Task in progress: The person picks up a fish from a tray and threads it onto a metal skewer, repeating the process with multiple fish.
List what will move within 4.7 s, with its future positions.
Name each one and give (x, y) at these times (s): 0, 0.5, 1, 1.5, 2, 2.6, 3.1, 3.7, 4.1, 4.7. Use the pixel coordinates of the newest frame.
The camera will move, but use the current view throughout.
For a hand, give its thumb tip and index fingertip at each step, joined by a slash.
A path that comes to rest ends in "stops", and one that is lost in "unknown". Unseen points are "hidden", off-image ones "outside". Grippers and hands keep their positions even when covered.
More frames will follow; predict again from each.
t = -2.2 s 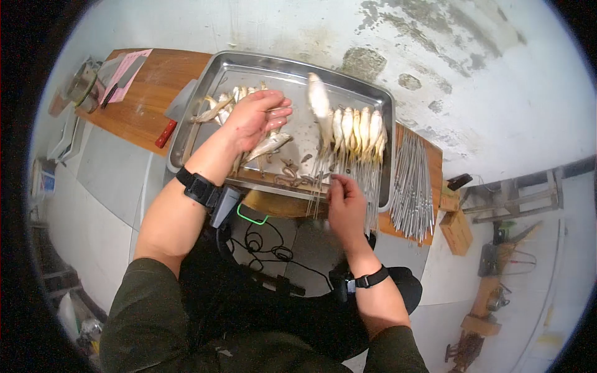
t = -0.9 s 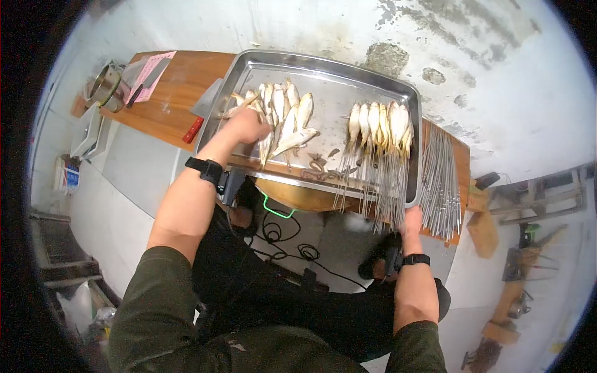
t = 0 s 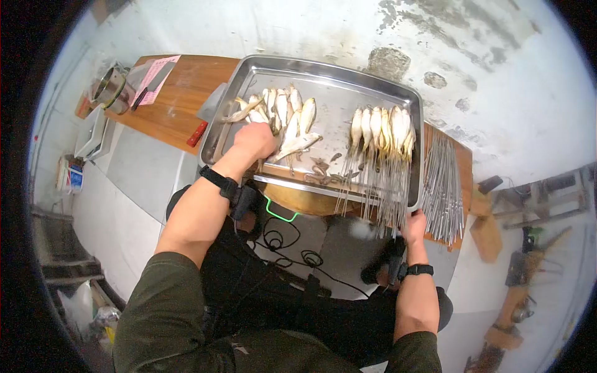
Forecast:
small silver-yellow fish: (265, 142) (261, 132) (296, 106) (288, 86) (291, 84) (289, 81) (292, 84) (295, 88) stops
pair of metal skewers: hidden (423, 196) (383, 148) (331, 161) (332, 163) (331, 163) (333, 163) (333, 152) (334, 149) (332, 147)
left hand: (274, 139)/(263, 137) (260, 125)/(256, 123) (295, 104)/(305, 103) (288, 87)/(294, 84) (295, 91)/(296, 80) (296, 90)/(296, 78) (300, 92)/(300, 81) (301, 93)/(303, 86) (301, 92)/(306, 89) (296, 89)/(303, 86)
right hand: (405, 209)/(407, 206) (419, 213)/(416, 215) (385, 212)/(386, 207) (346, 203)/(347, 199) (353, 210)/(353, 207) (353, 211)/(353, 210) (351, 210)/(350, 208) (345, 204)/(344, 203) (346, 203)/(346, 201) (343, 199)/(343, 197)

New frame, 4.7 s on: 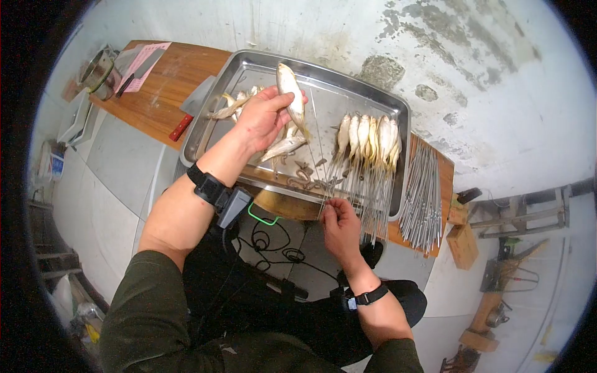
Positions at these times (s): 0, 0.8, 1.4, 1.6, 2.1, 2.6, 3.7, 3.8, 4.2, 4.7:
small silver-yellow fish: (292, 95) (292, 106) (287, 107) (289, 109) (300, 119) (306, 110) (285, 84) stops
pair of metal skewers: (320, 154) (316, 149) (316, 146) (318, 146) (320, 144) (320, 141) (308, 151) stops
left hand: (291, 93)/(297, 90) (288, 90)/(296, 91) (277, 80)/(286, 83) (279, 82)/(288, 85) (295, 93)/(303, 97) (304, 111)/(312, 113) (291, 96)/(295, 85) stops
right hand: (328, 207)/(327, 204) (323, 204)/(323, 201) (320, 204)/(320, 202) (320, 204)/(318, 200) (318, 199)/(318, 195) (323, 195)/(324, 191) (334, 212)/(334, 200) (334, 213)/(335, 201) (334, 215)/(335, 203) (334, 218)/(334, 203)

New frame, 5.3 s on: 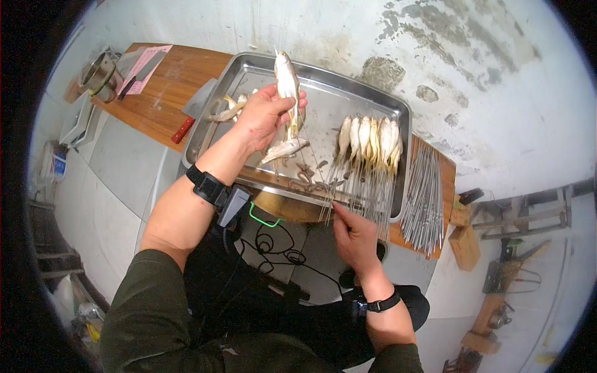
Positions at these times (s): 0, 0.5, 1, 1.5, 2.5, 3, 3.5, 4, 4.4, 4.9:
small silver-yellow fish: (287, 84) (291, 91) (292, 92) (293, 92) (296, 93) (294, 97) (291, 93) (300, 100) (296, 101) (305, 112)
left hand: (294, 100)/(299, 90) (298, 104)/(303, 96) (298, 102)/(303, 98) (298, 102)/(304, 98) (299, 102)/(306, 99) (293, 92)/(301, 95) (288, 86)/(298, 89) (298, 94)/(307, 97) (290, 83)/(302, 87) (301, 95)/(310, 98)
right hand: (336, 219)/(335, 206) (329, 219)/(330, 205) (319, 215)/(321, 202) (314, 209)/(317, 198) (311, 208)/(313, 197) (312, 207)/(314, 196) (313, 209)/(315, 203) (314, 202)/(315, 197) (315, 204)/(315, 197) (317, 196)/(317, 191)

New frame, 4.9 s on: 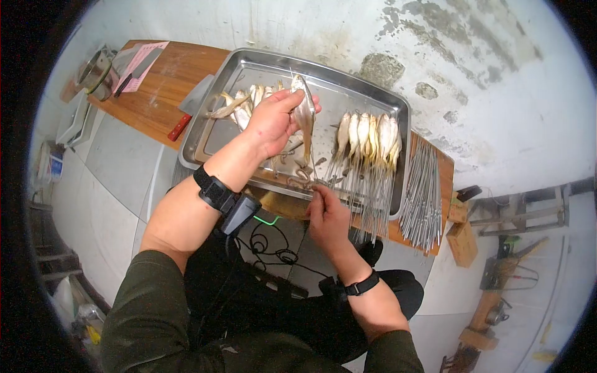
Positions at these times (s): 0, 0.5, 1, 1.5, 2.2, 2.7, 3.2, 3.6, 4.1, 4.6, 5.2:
small silver-yellow fish: (303, 108) (301, 109) (304, 112) (302, 113) (300, 112) (358, 133) stops
pair of metal skewers: (311, 157) (309, 156) (312, 156) (309, 156) (314, 157) (368, 175) (352, 186) hidden hidden hidden hidden
left hand: (300, 91)/(310, 95) (299, 92)/(307, 94) (302, 96)/(309, 100) (301, 95)/(310, 101) (298, 94)/(303, 98) (280, 89)/(284, 93) (259, 88)/(262, 92) (255, 84)/(259, 87) (254, 80)/(262, 83) (242, 77)/(252, 79) (245, 78)/(253, 81)
right hand: (316, 194)/(316, 189) (314, 195)/(317, 188) (318, 193)/(319, 184) (314, 193)/(316, 185) (326, 194)/(326, 187) (370, 191)/(372, 184) (407, 201)/(408, 198) unknown

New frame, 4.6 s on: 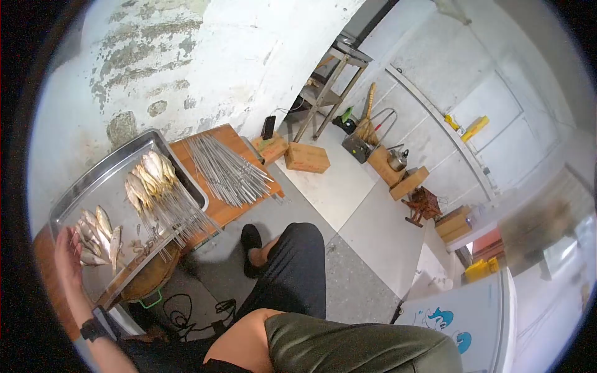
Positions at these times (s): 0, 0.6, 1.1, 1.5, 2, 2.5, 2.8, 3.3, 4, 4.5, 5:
small white-bellied fish: hidden hidden hidden (72, 246) (75, 248) (75, 248) (72, 246) (79, 226) (78, 202) (74, 201) (79, 198)
pair of metal skewers: hidden hidden hidden hidden hidden hidden (210, 162) (135, 234) (129, 233) (128, 231) (125, 223)
left hand: (62, 232)/(67, 227) (63, 230)/(68, 227) (68, 237)/(71, 238) (72, 248)/(75, 255) (78, 265)/(75, 262) (70, 259)/(70, 257) (70, 253)/(68, 247) (86, 234)/(80, 226) (85, 209)/(83, 203) stops
right hand: outside/(126, 363) (136, 313)/(127, 304) (222, 199)/(226, 200) (214, 213)/(217, 210) (205, 207)/(204, 207) (213, 203)/(211, 205) (219, 179)/(220, 184) (164, 252)/(162, 251) (154, 249)/(155, 247) (155, 249)/(155, 247) (151, 242)/(151, 241)

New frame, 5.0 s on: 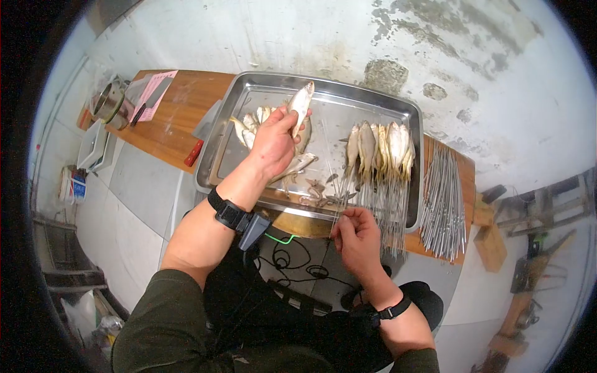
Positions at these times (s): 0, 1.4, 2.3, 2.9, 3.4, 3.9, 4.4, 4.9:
small white-bellied fish: (299, 106) (310, 118) (289, 102) (292, 102) (292, 103) (293, 102) (294, 103) (295, 106)
pair of metal skewers: (331, 174) (346, 164) (323, 176) (326, 177) (323, 177) (324, 176) (326, 176) (324, 170)
left hand: (297, 113)/(298, 110) (306, 120)/(314, 118) (289, 106)/(293, 105) (292, 107)/(298, 105) stops
right hand: (341, 219)/(341, 216) (352, 211)/(352, 203) (339, 221)/(340, 215) (339, 222)/(338, 221) (337, 223)/(336, 221) (341, 224)/(340, 222) (338, 223)/(337, 222) (335, 219)/(335, 216)

